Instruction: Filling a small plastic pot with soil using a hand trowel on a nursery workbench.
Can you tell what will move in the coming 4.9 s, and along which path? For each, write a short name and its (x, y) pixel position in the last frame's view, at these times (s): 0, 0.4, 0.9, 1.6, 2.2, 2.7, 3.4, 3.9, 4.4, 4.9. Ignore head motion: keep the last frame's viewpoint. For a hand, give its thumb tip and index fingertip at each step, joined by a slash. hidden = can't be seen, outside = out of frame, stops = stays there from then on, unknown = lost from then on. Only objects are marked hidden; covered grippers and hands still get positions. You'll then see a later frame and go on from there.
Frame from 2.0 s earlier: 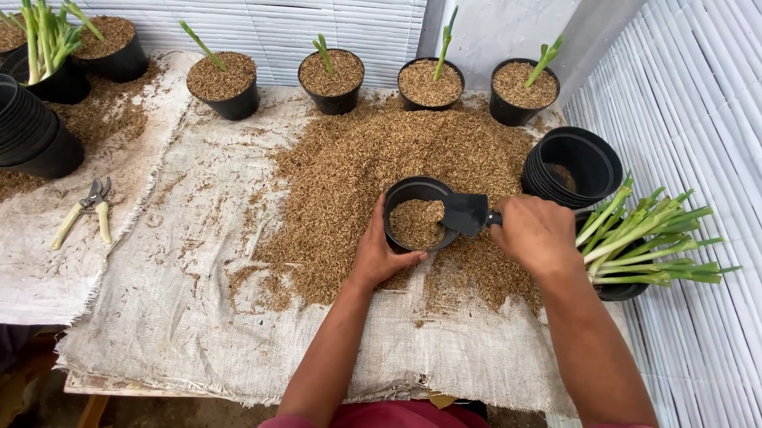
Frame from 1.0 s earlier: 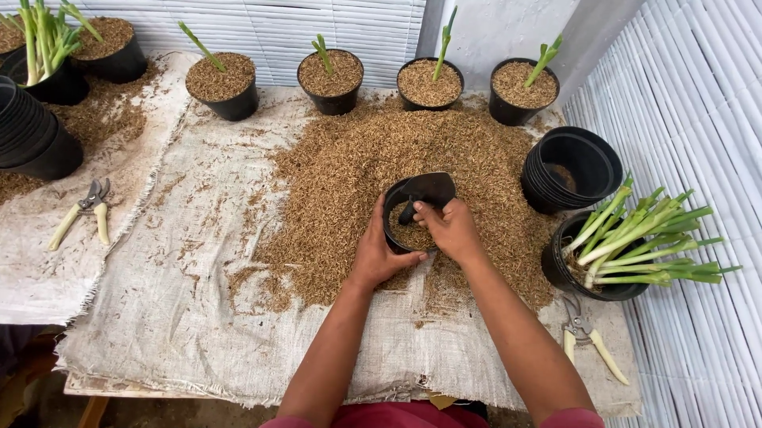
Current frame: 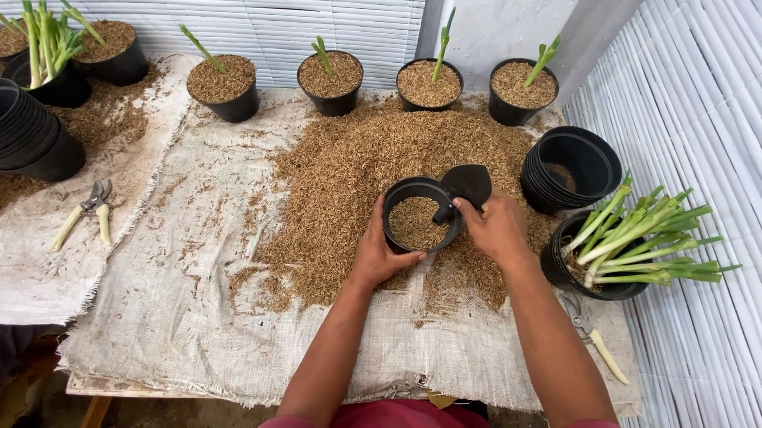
black hand trowel: (461, 191) (459, 188) (432, 183) (430, 192) (454, 197) (467, 193) (467, 188) (471, 185) (445, 199) (434, 196)
right hand: (455, 192)/(478, 225) (461, 189)/(471, 220) (434, 189)/(446, 220) (432, 201)/(452, 231) (455, 207)/(475, 236) (469, 198)/(471, 218) (471, 197)/(471, 213) (476, 196)/(477, 218) (449, 208)/(460, 241) (438, 201)/(451, 231)

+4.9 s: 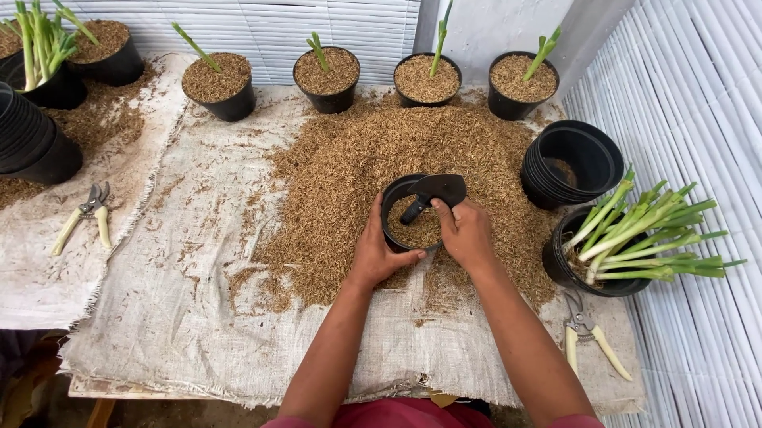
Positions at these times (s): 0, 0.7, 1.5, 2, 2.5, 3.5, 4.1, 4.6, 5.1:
black hand trowel: (433, 194) (459, 185) (455, 187) (423, 202) (423, 185) (453, 171) (459, 178) (460, 183) (443, 187)
right hand: (437, 199)/(450, 230) (467, 194)/(467, 206) (458, 198)/(467, 222) (425, 207)/(433, 231) (426, 196)/(428, 211) (457, 180)/(461, 197) (464, 187)/(467, 203) (468, 191)/(471, 217) (449, 193)/(461, 227)

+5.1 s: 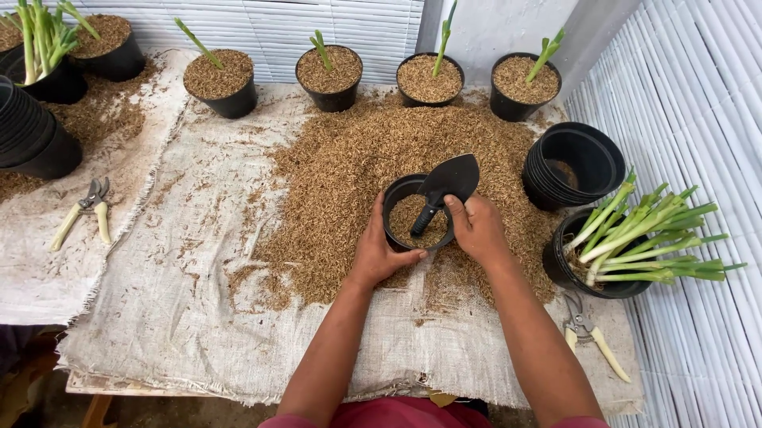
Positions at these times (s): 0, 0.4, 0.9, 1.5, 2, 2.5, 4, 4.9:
black hand trowel: (445, 187) (431, 189) (426, 184) (447, 186) (463, 188) (459, 180) (426, 198) (429, 185)
right hand: (451, 192)/(462, 226) (435, 193)/(445, 222) (430, 191)/(438, 212) (450, 193)/(467, 226) (466, 199)/(476, 218) (464, 188)/(468, 207) (430, 202)/(449, 235) (432, 190)/(434, 203)

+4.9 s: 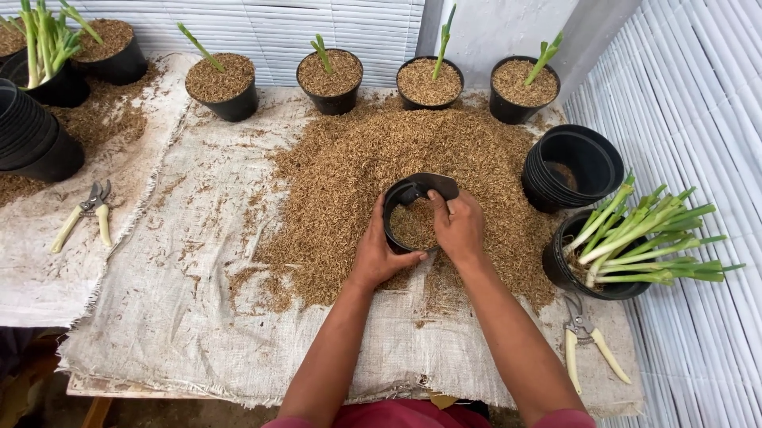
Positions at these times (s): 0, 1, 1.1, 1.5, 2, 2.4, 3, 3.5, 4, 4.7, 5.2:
black hand trowel: (429, 187) (467, 177) (466, 178) (451, 197) (505, 172) (489, 193) (486, 223) (487, 199) (498, 236) (478, 217) (480, 213)
right hand: (432, 192)/(433, 205) (477, 185)/(477, 201) (471, 188)/(477, 206) (439, 213)/(449, 211) (509, 190)/(520, 172) (499, 228)/(503, 193) (484, 248)/(491, 243) (496, 222)/(496, 199) (511, 258)/(515, 266) (478, 241)/(485, 231) (480, 234)/(486, 222)

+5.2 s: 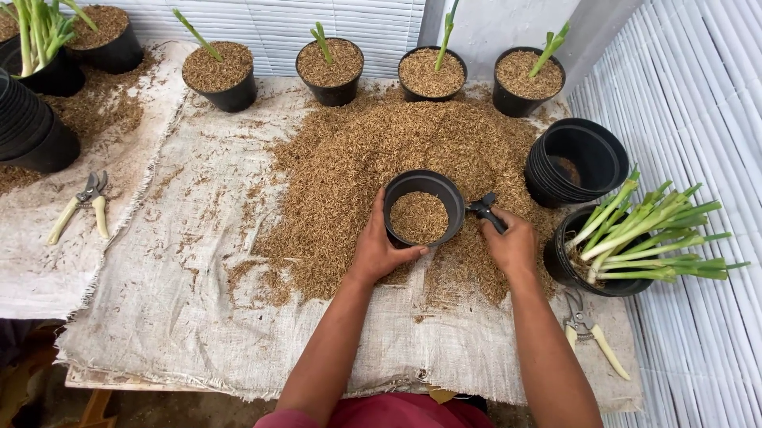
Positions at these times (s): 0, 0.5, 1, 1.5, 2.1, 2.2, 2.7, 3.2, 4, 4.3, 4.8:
black hand trowel: (482, 208) (495, 197) (466, 207) (456, 226) (469, 219) (467, 212) (480, 174) (451, 184) (453, 180) (473, 168) (458, 181)
right hand: (482, 229)/(488, 216) (498, 223)/(505, 208) (485, 239)/(489, 223) (488, 248)/(483, 237) (494, 230)/(497, 227) (490, 226)/(493, 221) (491, 212)/(501, 190) (432, 201)/(436, 209) (445, 187)/(457, 215) (466, 176)/(480, 214) (446, 194)/(478, 228)

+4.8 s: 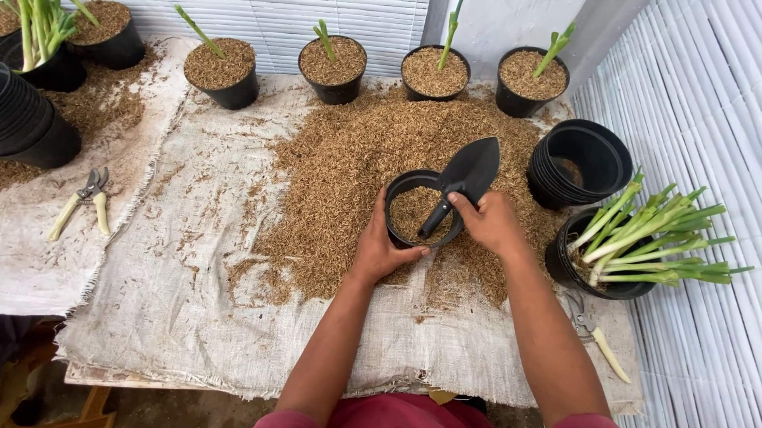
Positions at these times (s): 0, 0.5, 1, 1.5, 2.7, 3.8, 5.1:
black hand trowel: (462, 182) (445, 187) (436, 185) (443, 176) (472, 170) (465, 166) (417, 177)
right hand: (449, 195)/(481, 229) (438, 197)/(456, 236) (434, 193)/(446, 228) (442, 186)/(449, 204) (479, 181)/(483, 206) (467, 174)/(473, 204) (421, 183)/(436, 209)

